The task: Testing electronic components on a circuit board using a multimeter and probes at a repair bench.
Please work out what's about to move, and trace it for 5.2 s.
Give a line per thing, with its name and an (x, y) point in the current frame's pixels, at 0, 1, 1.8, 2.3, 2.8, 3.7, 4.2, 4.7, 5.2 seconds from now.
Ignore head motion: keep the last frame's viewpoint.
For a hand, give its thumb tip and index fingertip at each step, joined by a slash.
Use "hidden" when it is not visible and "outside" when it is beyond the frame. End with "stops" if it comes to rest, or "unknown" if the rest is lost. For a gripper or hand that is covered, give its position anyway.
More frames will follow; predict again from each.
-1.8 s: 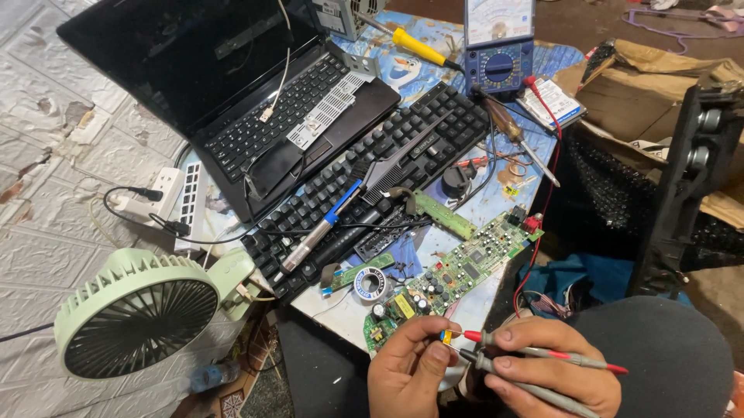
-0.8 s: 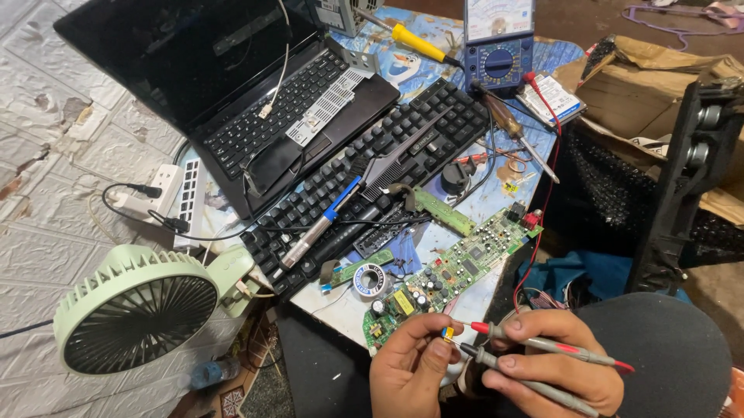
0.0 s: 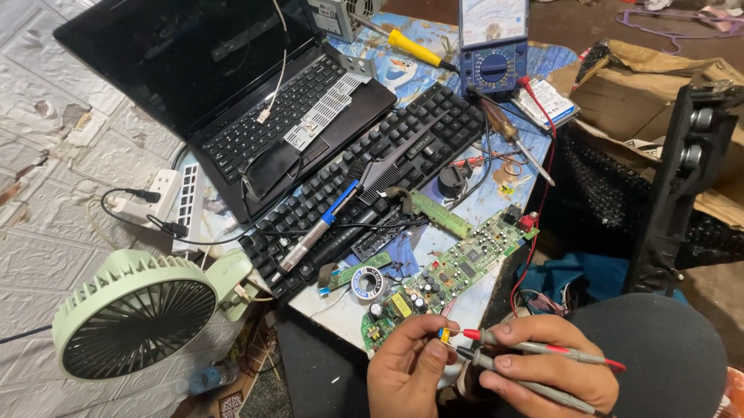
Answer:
small yellow and blue electronic component: (444, 336) (444, 353) (445, 365) (446, 368) (445, 369) (446, 374) (445, 372) (447, 336) (452, 342)
red and grey multimeter probe: (539, 348) (542, 345) (538, 346) (533, 345) (534, 347) (535, 345) (535, 346) (556, 349) (552, 346)
black and grey multimeter probe: (530, 384) (543, 385) (545, 385) (540, 384) (541, 383) stops
left hand: (443, 339)/(444, 323) (432, 339)/(440, 330) (437, 351)/(440, 339) (437, 353)/(439, 340) (437, 354)/(439, 340) (437, 355)/(441, 345) (436, 355)/(440, 345) (438, 343)/(445, 331) (450, 350)/(448, 332)
right hand: (489, 381)/(499, 359) (504, 389)/(498, 375) (501, 394)/(511, 373) (501, 395)/(507, 365) (504, 391)/(510, 369) (506, 392)/(512, 370) (505, 391)/(510, 369) (511, 387)/(510, 382) (505, 385)/(505, 374)

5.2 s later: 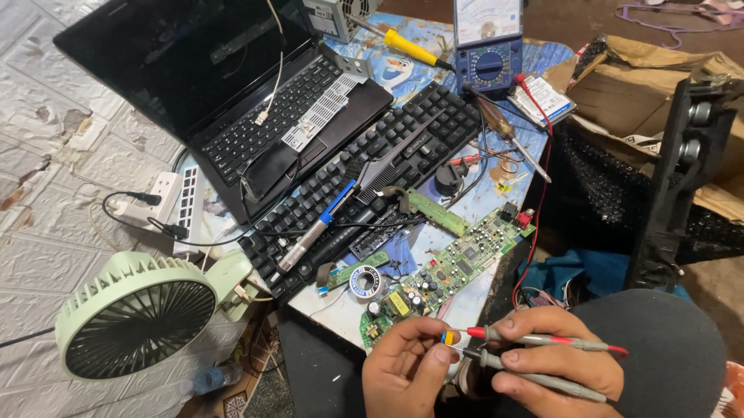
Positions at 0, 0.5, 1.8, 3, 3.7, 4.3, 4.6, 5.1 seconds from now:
small yellow and blue electronic component: (448, 338) (450, 341) (445, 339) (452, 345) (454, 351) (450, 338) (449, 336) (443, 334)
red and grey multimeter probe: (544, 340) (542, 340) (542, 340) (543, 327) (540, 322) (541, 328) (543, 330) (533, 333)
black and grey multimeter probe: (538, 379) (540, 376) (540, 378) (539, 368) (537, 364) (540, 370) (539, 368) (532, 369)
left hand: (446, 346)/(444, 328) (449, 347)/(447, 331) (442, 345)/(441, 330) (442, 344)/(450, 331) (444, 346)/(457, 335) (442, 343)/(446, 330) (444, 341)/(444, 329) (439, 340)/(439, 327)
right hand: (499, 380)/(498, 369) (501, 375)/(504, 361) (504, 380)/(498, 371) (503, 372)/(512, 349) (507, 373)/(515, 343) (513, 382)/(517, 356) (508, 378)/(510, 368) (492, 375)/(503, 351)

